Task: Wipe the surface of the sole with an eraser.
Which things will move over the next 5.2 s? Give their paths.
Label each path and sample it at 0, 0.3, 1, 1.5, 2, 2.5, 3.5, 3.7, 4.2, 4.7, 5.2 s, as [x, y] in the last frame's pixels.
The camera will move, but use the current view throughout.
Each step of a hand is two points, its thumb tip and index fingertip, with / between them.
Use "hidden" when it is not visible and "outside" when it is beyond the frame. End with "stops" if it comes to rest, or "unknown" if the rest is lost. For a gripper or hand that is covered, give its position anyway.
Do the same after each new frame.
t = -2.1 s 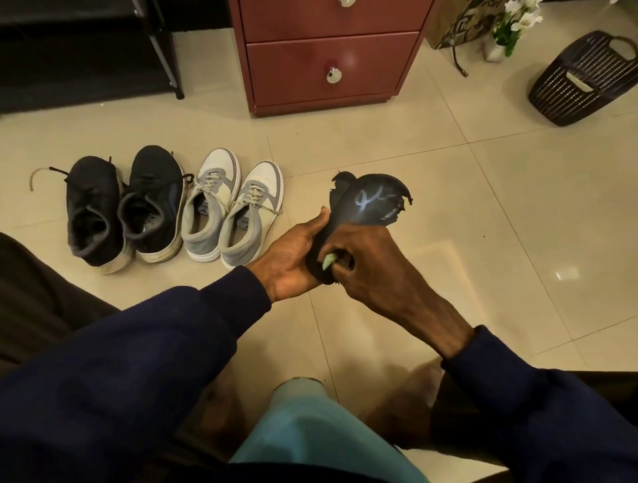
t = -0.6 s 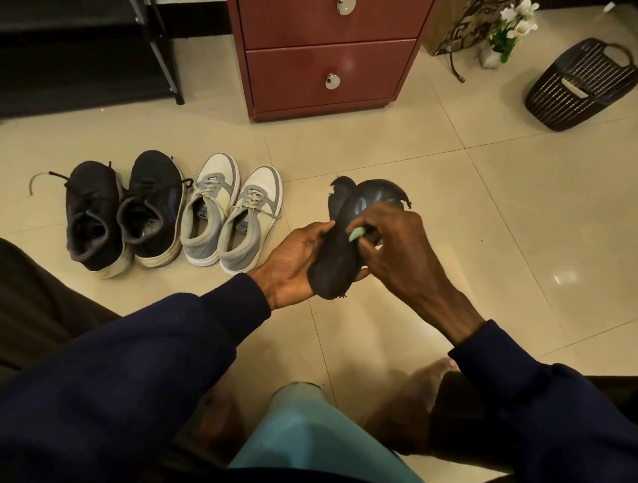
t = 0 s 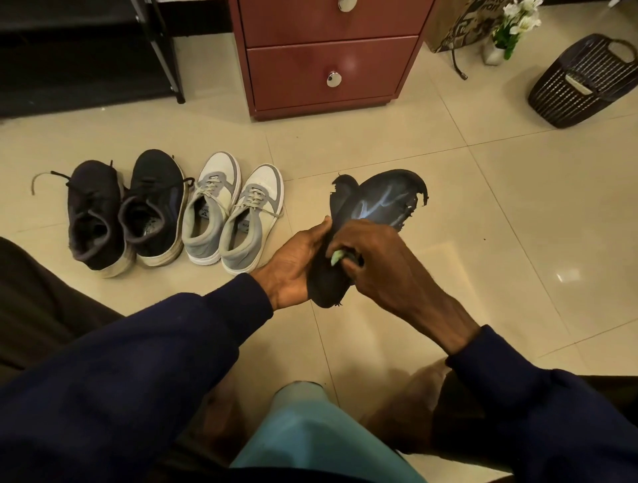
black insole with frayed edge: [351, 221] [351, 222] [351, 251] [341, 253] [333, 260] [349, 257] [336, 262] [347, 260] [343, 265] [331, 270] [341, 270]
small green eraser: [337, 257] [336, 254] [378, 225] [356, 242] [342, 253] [362, 230] [349, 243] [381, 220] [370, 228] [342, 249] [366, 227]
left hand: [335, 222]/[362, 233] [335, 225]/[360, 235] [338, 232]/[363, 238] [336, 231]/[360, 240] [339, 226]/[363, 238] stops
right hand: [352, 252]/[341, 249] [346, 257]/[335, 254] [378, 233]/[368, 228] [363, 248]/[352, 244] [354, 252]/[345, 246] [366, 235]/[360, 228] [355, 247]/[349, 243] [384, 226]/[379, 218] [366, 240]/[358, 235] [347, 253]/[340, 250] [373, 233]/[365, 227]

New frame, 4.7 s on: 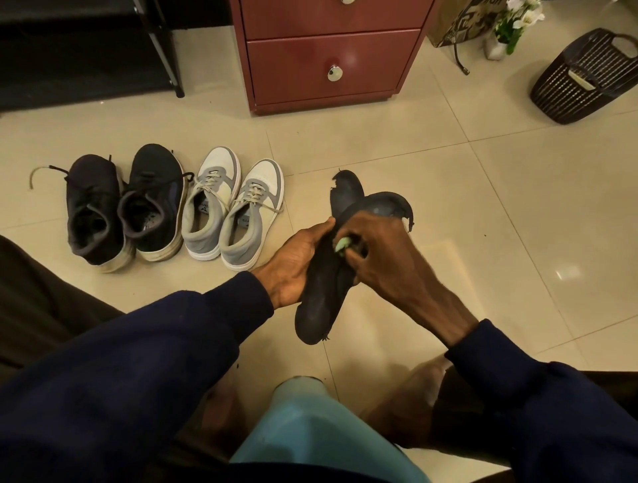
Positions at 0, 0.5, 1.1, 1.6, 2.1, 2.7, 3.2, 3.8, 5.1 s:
black insole with frayed edge: [332, 266] [341, 265] [327, 271] [330, 267] [338, 256] [337, 250] [333, 253] [340, 258] [344, 268]
small green eraser: [343, 244] [367, 223] [337, 247] [343, 248] [375, 229] [377, 227] [350, 247] [355, 245] [366, 227]
left hand: [338, 223]/[359, 236] [342, 223]/[367, 237] [338, 224]/[361, 239] [336, 222]/[359, 236] [334, 214]/[360, 228] [329, 215]/[347, 227] [326, 216]/[340, 229] [338, 230]/[350, 228] [336, 224]/[357, 237]
right hand: [348, 248]/[341, 246] [374, 229]/[367, 222] [342, 249]/[337, 246] [348, 253]/[340, 251] [376, 233]/[371, 230] [370, 238]/[366, 233] [353, 254]/[346, 249] [359, 250]/[350, 246] [370, 230]/[363, 224]

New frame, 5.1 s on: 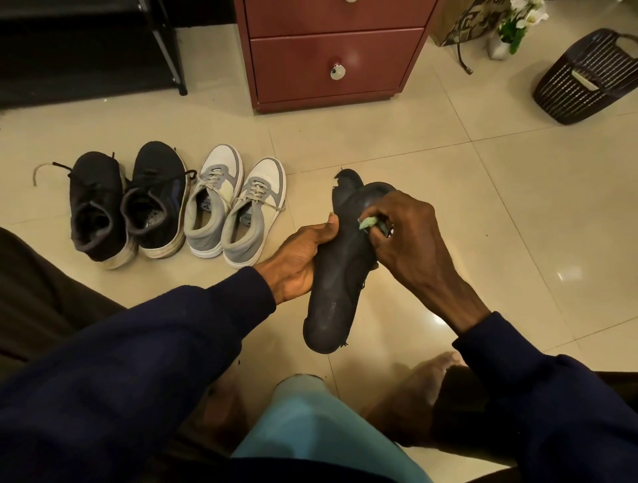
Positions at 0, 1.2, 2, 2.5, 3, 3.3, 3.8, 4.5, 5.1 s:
black insole with frayed edge: [346, 265] [345, 269] [331, 258] [328, 249] [348, 259] [345, 262] [349, 268] [344, 266] [336, 271]
small green eraser: [368, 223] [368, 224] [339, 249] [329, 268] [366, 222] [351, 234] [378, 216] [359, 237] [337, 261]
left hand: [338, 220]/[359, 234] [340, 223]/[361, 235] [330, 208]/[353, 223] [326, 208]/[350, 219] [335, 216]/[361, 227] [337, 219]/[360, 233] [339, 222]/[364, 237] [335, 222]/[356, 237] [332, 218]/[354, 231]
right hand: [373, 227]/[366, 221] [363, 231]/[359, 224] [342, 259]/[331, 253] [339, 273]/[325, 270] [373, 228]/[364, 222] [358, 237]/[348, 231] [380, 225]/[371, 218] [360, 243]/[352, 238] [346, 264]/[334, 260]

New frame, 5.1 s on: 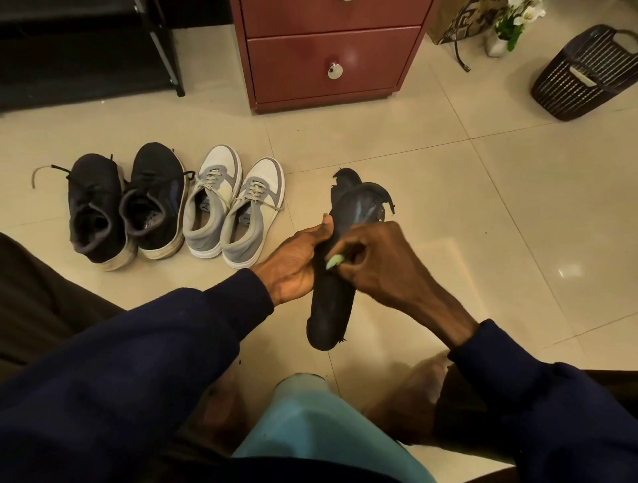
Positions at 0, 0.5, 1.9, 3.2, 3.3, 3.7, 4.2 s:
black insole with frayed edge: [335, 272] [340, 272] [344, 286] [347, 280] [348, 278] [340, 276] [339, 284]
small green eraser: [335, 262] [351, 246] [351, 243] [369, 230] [373, 224] [362, 225] [352, 234]
left hand: [330, 219]/[353, 232] [342, 240]/[357, 240] [350, 277]/[362, 248] [348, 273]/[360, 248] [352, 268]/[362, 241] [352, 256]/[354, 235] [353, 263]/[357, 246]
right hand: [344, 264]/[332, 261] [358, 247]/[350, 242] [354, 246]/[348, 239] [367, 235]/[363, 229] [370, 228]/[372, 219] [358, 233]/[357, 226] [355, 237]/[349, 232]

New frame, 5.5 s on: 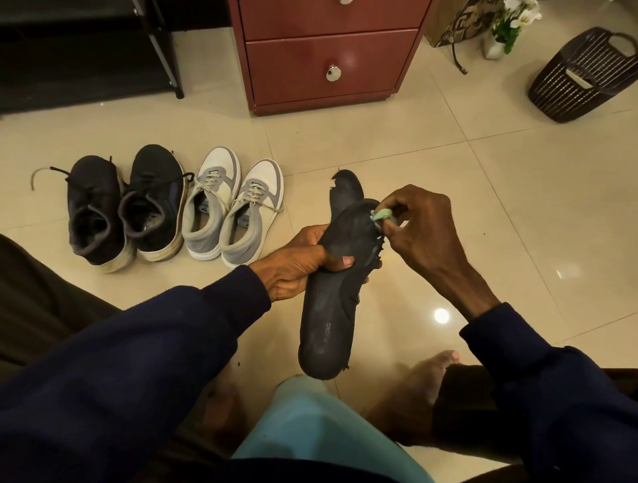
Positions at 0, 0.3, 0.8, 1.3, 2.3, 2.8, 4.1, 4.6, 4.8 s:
black insole with frayed edge: [338, 285] [338, 272] [336, 268] [338, 271] [343, 279] [340, 291] [342, 289] [344, 296] [340, 296]
small green eraser: [382, 214] [371, 224] [352, 247] [367, 234] [371, 222] [348, 230] [368, 216] [377, 212] [355, 219]
left hand: [353, 267]/[355, 245] [348, 255]/[349, 236] [343, 251]/[344, 235] [342, 258]/[345, 241] [348, 264]/[355, 244] [349, 269]/[360, 246] [347, 259]/[357, 241] [350, 266]/[357, 248] [351, 268]/[362, 248]
right hand: [381, 218]/[379, 214] [363, 230]/[368, 225] [356, 247]/[355, 241] [364, 242]/[363, 237] [369, 228]/[366, 222] [352, 235]/[346, 229] [370, 220]/[366, 216] [371, 221]/[364, 216] [365, 220]/[360, 216]

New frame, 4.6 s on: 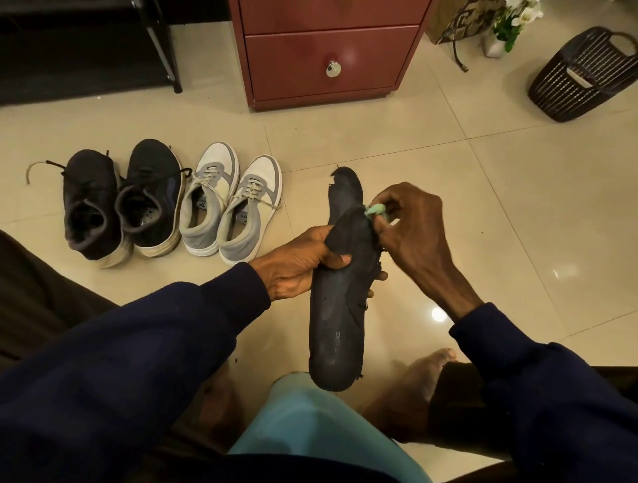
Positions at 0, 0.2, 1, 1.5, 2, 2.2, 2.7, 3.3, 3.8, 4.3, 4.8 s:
black insole with frayed edge: [342, 293] [339, 293] [338, 287] [331, 268] [332, 263] [315, 255] [322, 237] [306, 223] [310, 207] [309, 208] [320, 174]
black insole with frayed edge: [345, 190] [345, 190] [345, 190] [345, 190] [345, 190] [345, 190] [345, 190] [345, 190] [345, 190] [349, 131] [397, 0]
small green eraser: [376, 209] [354, 216] [359, 222] [362, 220] [358, 227] [315, 276] [333, 253] [365, 220] [358, 218] [375, 204] [393, 189]
left hand: [348, 264]/[356, 245] [350, 266]/[361, 246] [353, 256]/[370, 240] [333, 213]/[362, 231] [330, 211]/[355, 228] [324, 209]/[348, 227] [302, 196]/[334, 212] [310, 229]/[311, 207] [306, 209]/[299, 190] [304, 217]/[294, 202] [315, 184]/[298, 167]
right hand: [371, 218]/[363, 213] [364, 217]/[359, 213] [363, 225]/[358, 221] [363, 225]/[359, 221] [351, 238]/[345, 233] [325, 266]/[318, 264] [335, 259]/[329, 254] [357, 226]/[360, 220] [351, 223]/[348, 218] [341, 220]/[350, 225] [373, 181]/[383, 183]

